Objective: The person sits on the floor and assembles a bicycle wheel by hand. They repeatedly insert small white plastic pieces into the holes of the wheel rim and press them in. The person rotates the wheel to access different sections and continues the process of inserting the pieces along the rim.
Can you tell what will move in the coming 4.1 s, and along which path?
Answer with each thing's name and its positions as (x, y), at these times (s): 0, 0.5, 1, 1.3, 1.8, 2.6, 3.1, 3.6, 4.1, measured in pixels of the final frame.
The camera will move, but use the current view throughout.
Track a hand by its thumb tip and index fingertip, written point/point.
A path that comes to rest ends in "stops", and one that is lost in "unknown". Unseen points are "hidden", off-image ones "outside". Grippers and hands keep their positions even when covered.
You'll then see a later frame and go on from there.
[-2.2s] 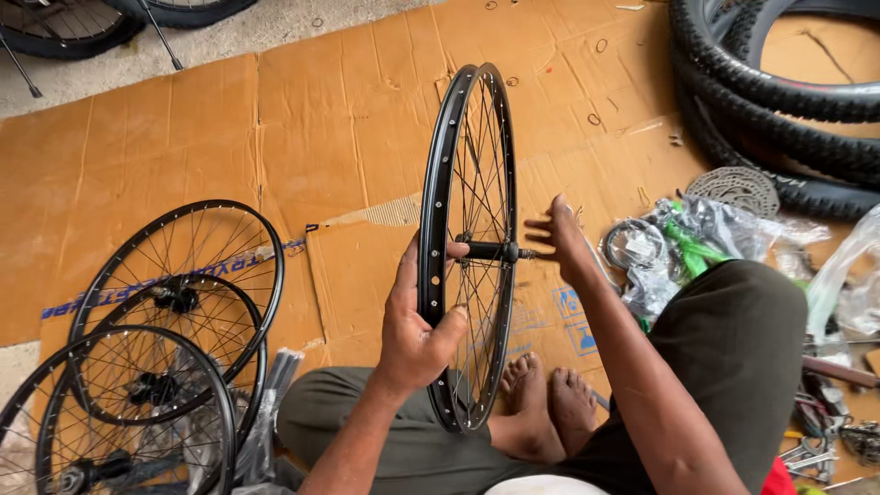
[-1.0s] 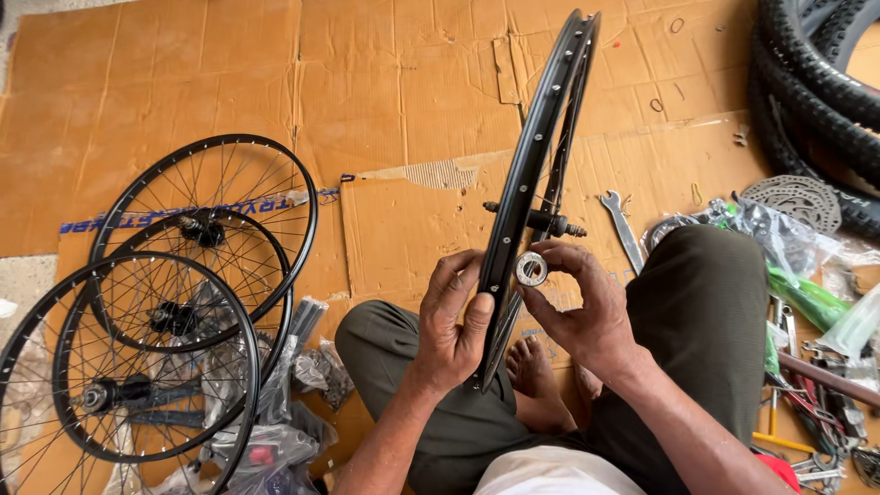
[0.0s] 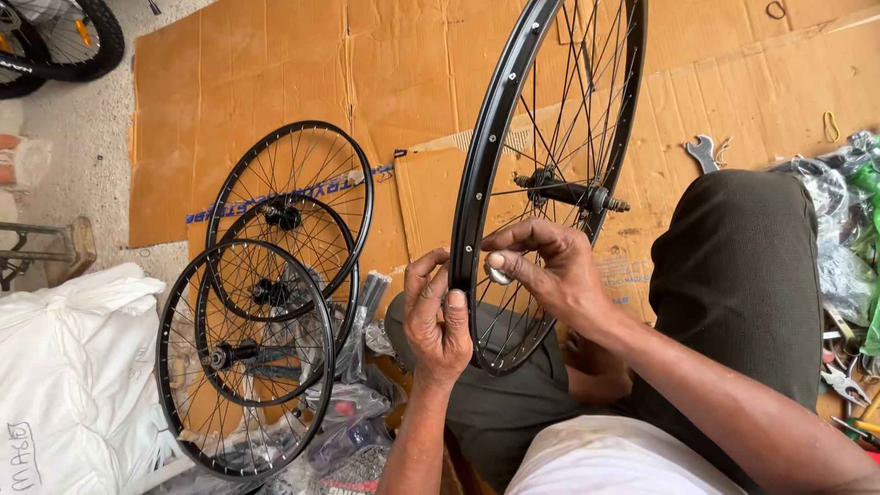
black spoked bicycle wheel: (561, 190) (491, 190) (445, 209) (445, 218) (427, 219) (423, 219) (422, 218) (426, 217) (429, 214)
left hand: (460, 292)/(459, 260) (447, 289)/(445, 254) (444, 284)/(437, 247) (445, 280)/(438, 245) (445, 284)/(427, 251) (448, 285)/(431, 247) (451, 284)/(430, 248) (453, 282)/(430, 245) (459, 282)/(436, 243)
right hand: (496, 259)/(491, 250) (503, 265)/(502, 266) (504, 255)/(494, 246) (518, 267)/(511, 248) (519, 255)/(515, 229) (518, 253)/(521, 225) (539, 254)/(539, 234) (533, 249)/(534, 225) (529, 249)/(526, 232)

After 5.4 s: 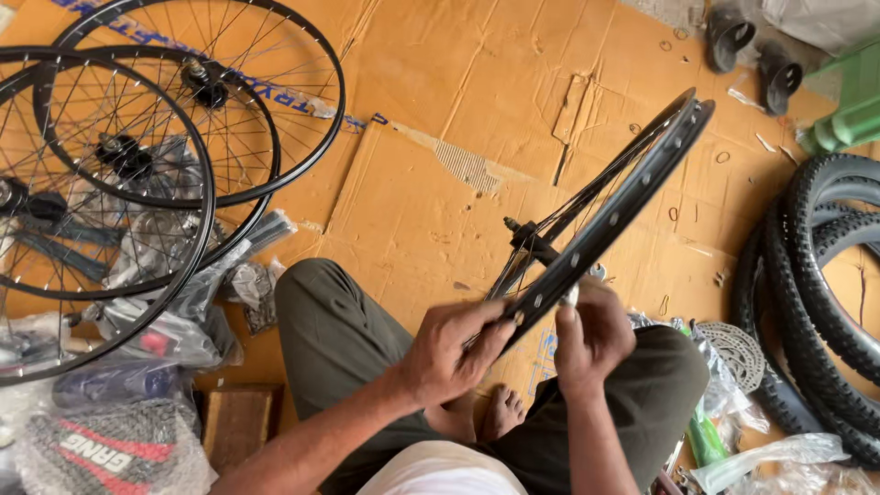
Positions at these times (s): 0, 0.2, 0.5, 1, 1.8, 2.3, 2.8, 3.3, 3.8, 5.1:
black spoked bicycle wheel: (561, 253) (552, 263) (557, 266) (554, 264) (550, 263) (550, 265) (546, 264) (549, 265) stops
left hand: (512, 327)/(519, 294) (522, 318)/(527, 273) (522, 311)/(536, 264) (519, 292)/(541, 256) (518, 293)/(538, 253) (519, 299)/(538, 260) (521, 297)/(539, 254) (520, 300)/(539, 259) (523, 304)/(542, 264) (528, 308)/(547, 270)
right hand: (563, 309)/(567, 290) (531, 330)/(545, 304) (532, 308)/(526, 288) (513, 280)/(518, 271) (522, 296)/(528, 270) (525, 291)/(529, 275) (512, 289)/(519, 277) (529, 299)/(533, 285) (527, 294)/(532, 286) (519, 303)/(524, 284)

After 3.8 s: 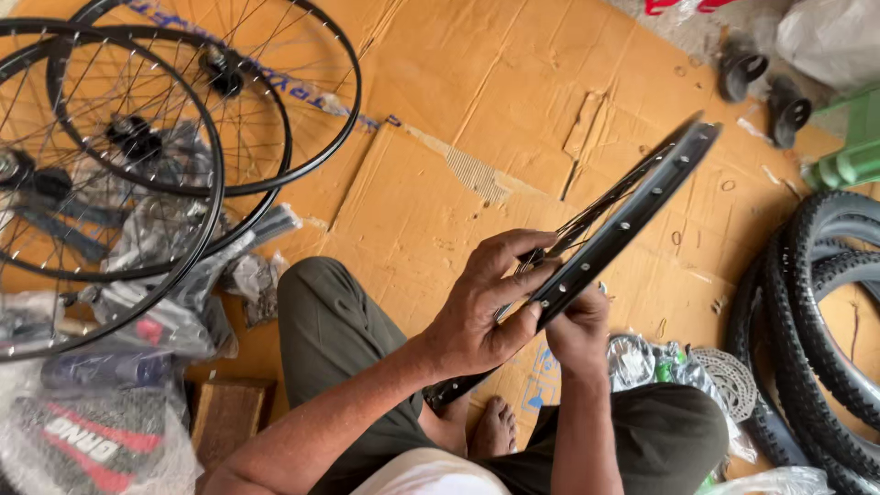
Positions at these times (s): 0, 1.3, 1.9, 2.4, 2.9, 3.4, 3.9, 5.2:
black spoked bicycle wheel: (567, 272) (569, 274) (585, 266) (587, 267) (580, 268) (583, 275) (592, 282) (584, 268)
left hand: (536, 309)/(557, 270) (541, 313)/(562, 277) (530, 317)/(543, 278) (534, 318)/(550, 279) (540, 309)/(555, 275) (537, 315)/(551, 279) (550, 329)/(565, 290) (544, 359)/(540, 338)
right hand: (536, 300)/(541, 292) (528, 309)/(533, 290) (566, 279)/(555, 263) (578, 285)/(562, 265) (543, 321)/(550, 291) (536, 349)/(544, 317) (534, 323)/(551, 307) (572, 341)/(576, 304)

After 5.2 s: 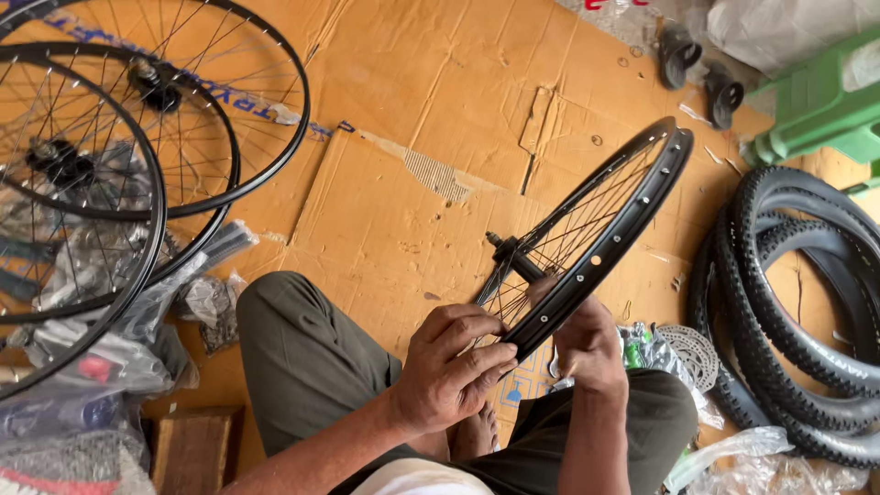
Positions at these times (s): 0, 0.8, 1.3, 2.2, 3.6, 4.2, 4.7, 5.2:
black spoked bicycle wheel: (550, 268) (558, 267) (559, 267) (554, 274) (558, 286) (586, 291) (587, 298) (581, 302)
round silver spoke wrench: hidden hidden hidden hidden hidden (477, 333) (458, 343) (460, 340)
left hand: (517, 364)/(511, 344) (522, 364)/(518, 346) (521, 364)/(516, 345) (509, 353)/(520, 335) (497, 339)/(500, 317) (484, 341)/(492, 301) (480, 350)/(492, 312) (468, 349)/(479, 311)
right hand: (544, 341)/(547, 302) (538, 321)/(543, 301) (529, 314)/(532, 298) (512, 341)/(504, 314) (455, 327)/(459, 309) (492, 336)/(463, 320) (441, 349)/(441, 322) (456, 366)/(453, 331)

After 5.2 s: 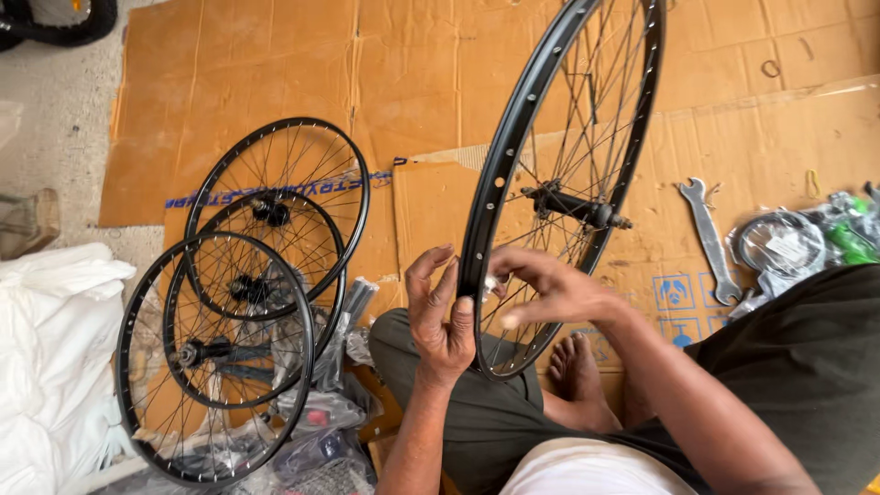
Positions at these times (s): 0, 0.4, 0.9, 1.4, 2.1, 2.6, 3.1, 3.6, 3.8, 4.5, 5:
black spoked bicycle wheel: (567, 201) (571, 203) (572, 200) (528, 196) (476, 228) (469, 227) (474, 225) (492, 211) (498, 190) (532, 200) (553, 198)
round silver spoke wrench: (494, 286) (493, 288) (497, 293) (519, 289) hidden hidden hidden hidden (514, 240) (518, 263) (521, 281)
left hand: (471, 298)/(463, 262) (473, 300)/(466, 265) (477, 299)/(469, 263) (475, 296)/(471, 259) (469, 283)/(461, 253) (462, 286)/(455, 253) (462, 288)/(458, 253) (460, 288)/(456, 257) (462, 290)/(466, 258) (512, 264)/(503, 221) (498, 277)/(494, 237)
right hand: (498, 311)/(485, 281) (501, 313)/(491, 285) (499, 307)/(483, 278) (498, 293)/(494, 260) (517, 267)/(508, 242) (516, 273)/(505, 243) (525, 276)/(519, 251) (514, 286)/(505, 259) (504, 262)/(513, 231) (548, 251)/(536, 258) (530, 306)/(526, 280)

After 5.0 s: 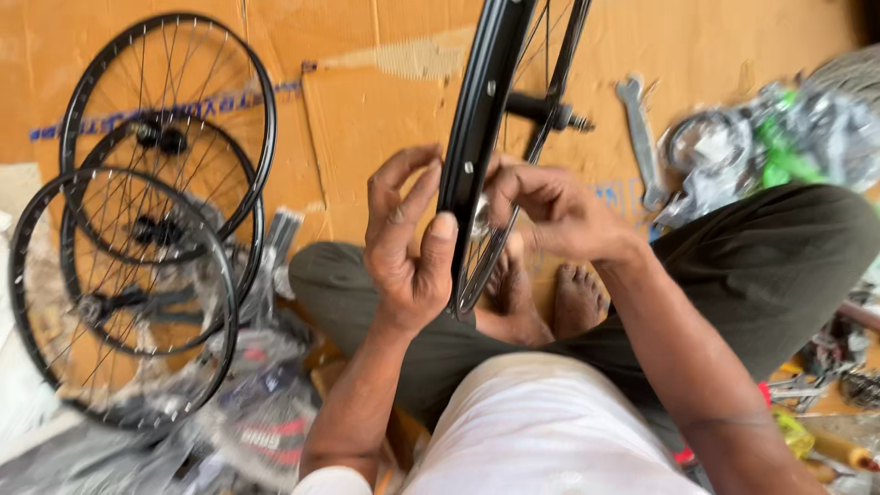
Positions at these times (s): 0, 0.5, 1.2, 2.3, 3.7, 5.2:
black spoked bicycle wheel: (520, 107) (548, 69) (567, 100) (403, 133) (419, 126) (434, 128)
round silver spoke wrench: (480, 214) (469, 209) (477, 232) hidden hidden hidden
left hand: (451, 217)/(443, 164) (441, 216)/(433, 157) (449, 238)/(451, 190) (429, 216)/(406, 167) (443, 215)/(420, 168) (422, 200)/(405, 145)
right hand: (490, 245)/(485, 213) (470, 224)/(462, 187) (476, 241)/(467, 206) (489, 184)/(491, 156) (490, 193)/(491, 160) (476, 166)/(459, 144)

